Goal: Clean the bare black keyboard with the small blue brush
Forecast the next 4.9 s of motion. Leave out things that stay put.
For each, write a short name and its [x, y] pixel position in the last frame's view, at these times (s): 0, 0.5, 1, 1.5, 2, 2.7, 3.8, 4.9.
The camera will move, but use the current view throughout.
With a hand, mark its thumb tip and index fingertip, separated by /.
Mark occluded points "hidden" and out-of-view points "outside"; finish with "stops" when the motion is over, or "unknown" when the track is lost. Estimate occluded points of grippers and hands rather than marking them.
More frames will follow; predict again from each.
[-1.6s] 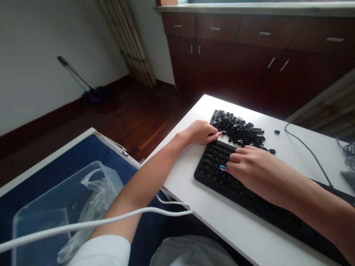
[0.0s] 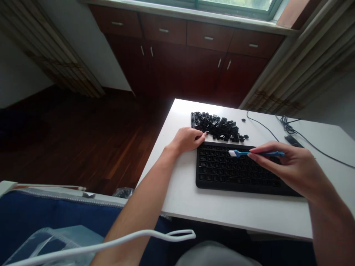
small blue brush with white bristles: [255, 154] [251, 157] [241, 153] [247, 155] [263, 168] [253, 181] [255, 174] [250, 177]
right hand: [252, 159]/[251, 153] [255, 160]/[249, 157] [246, 160]/[237, 156] [247, 159]/[241, 156] [264, 178]/[261, 168] [257, 191]/[255, 181] [257, 183]/[258, 174] [252, 187]/[251, 178]

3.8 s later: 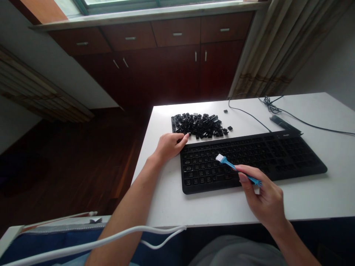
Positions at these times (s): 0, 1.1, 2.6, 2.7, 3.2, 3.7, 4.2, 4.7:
small blue brush with white bristles: [237, 169] [233, 174] [232, 176] [233, 175] [235, 169] [234, 169] [234, 170] [233, 172]
right hand: [241, 179]/[238, 170] [237, 184]/[232, 175] [236, 184]/[231, 177] [236, 184]/[230, 176] [240, 175]/[235, 168] [238, 176]/[234, 167] [238, 177]/[234, 169] [237, 180]/[232, 170]

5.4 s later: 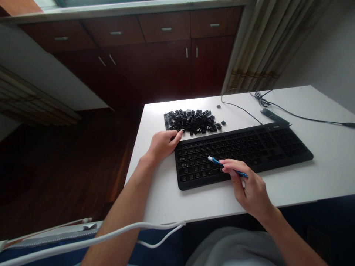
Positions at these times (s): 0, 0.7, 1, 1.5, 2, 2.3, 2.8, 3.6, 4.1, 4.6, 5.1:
small blue brush with white bristles: [227, 166] [225, 170] [225, 171] [224, 171] [227, 167] [230, 162] [229, 159] [228, 163] [227, 165] [227, 167] [226, 164]
right hand: [230, 174]/[225, 167] [230, 177]/[223, 171] [230, 179]/[221, 173] [229, 180]/[222, 173] [230, 175]/[225, 167] [233, 167]/[230, 160] [233, 163]/[231, 157] [232, 168]/[229, 162] [231, 173]/[228, 164] [230, 173]/[227, 167] [228, 169]/[226, 163]

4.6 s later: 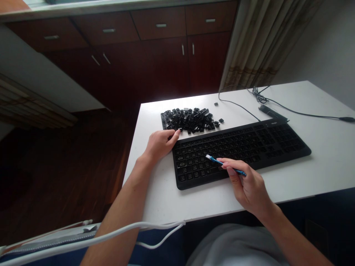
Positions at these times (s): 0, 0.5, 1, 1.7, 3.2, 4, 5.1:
small blue brush with white bristles: [225, 166] [224, 162] [225, 164] [222, 166] [234, 144] [242, 143] [211, 132]
right hand: [229, 172]/[225, 166] [227, 168]/[224, 161] [229, 171]/[225, 165] [228, 172]/[220, 168] [234, 153]/[230, 144] [241, 151]/[237, 139] [217, 129]/[209, 131]

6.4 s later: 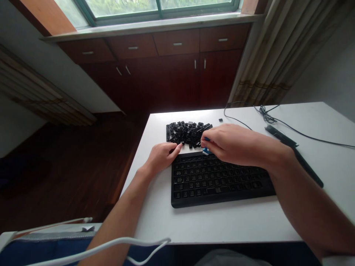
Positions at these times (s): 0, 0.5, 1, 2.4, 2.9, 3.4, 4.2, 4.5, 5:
small blue brush with white bristles: [206, 146] [207, 148] [234, 141] [236, 145] [245, 148] [236, 152] [221, 158] [217, 156] [216, 155]
left hand: [181, 146]/[171, 156] [182, 146]/[171, 156] [182, 146]/[171, 155] [179, 145]/[171, 155] [229, 138]/[224, 137] [239, 159]/[234, 157] [224, 159]/[224, 161] [220, 156]/[219, 158] [218, 157]/[214, 162]
right hand: [204, 144]/[211, 151] [207, 144]/[216, 151] [229, 135]/[238, 142] [235, 144]/[242, 147] [245, 147]/[253, 149] [238, 151]/[245, 153] unknown

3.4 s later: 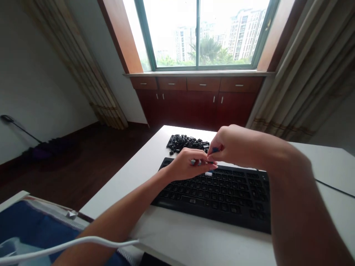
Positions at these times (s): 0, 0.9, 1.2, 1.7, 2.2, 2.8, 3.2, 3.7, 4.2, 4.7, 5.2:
small blue brush with white bristles: [212, 160] [199, 166] [198, 163] [198, 163] [198, 163] [199, 164] [197, 162] [200, 164] [202, 167] stops
left hand: [214, 169]/[212, 168] [201, 167]/[202, 170] [200, 165]/[199, 167] [199, 166]/[195, 170] [200, 165]/[192, 171] [201, 165]/[194, 171] [201, 161]/[196, 169] [202, 165]/[195, 170] [204, 171]/[200, 171] [203, 170]/[201, 170] [203, 173]/[201, 173]

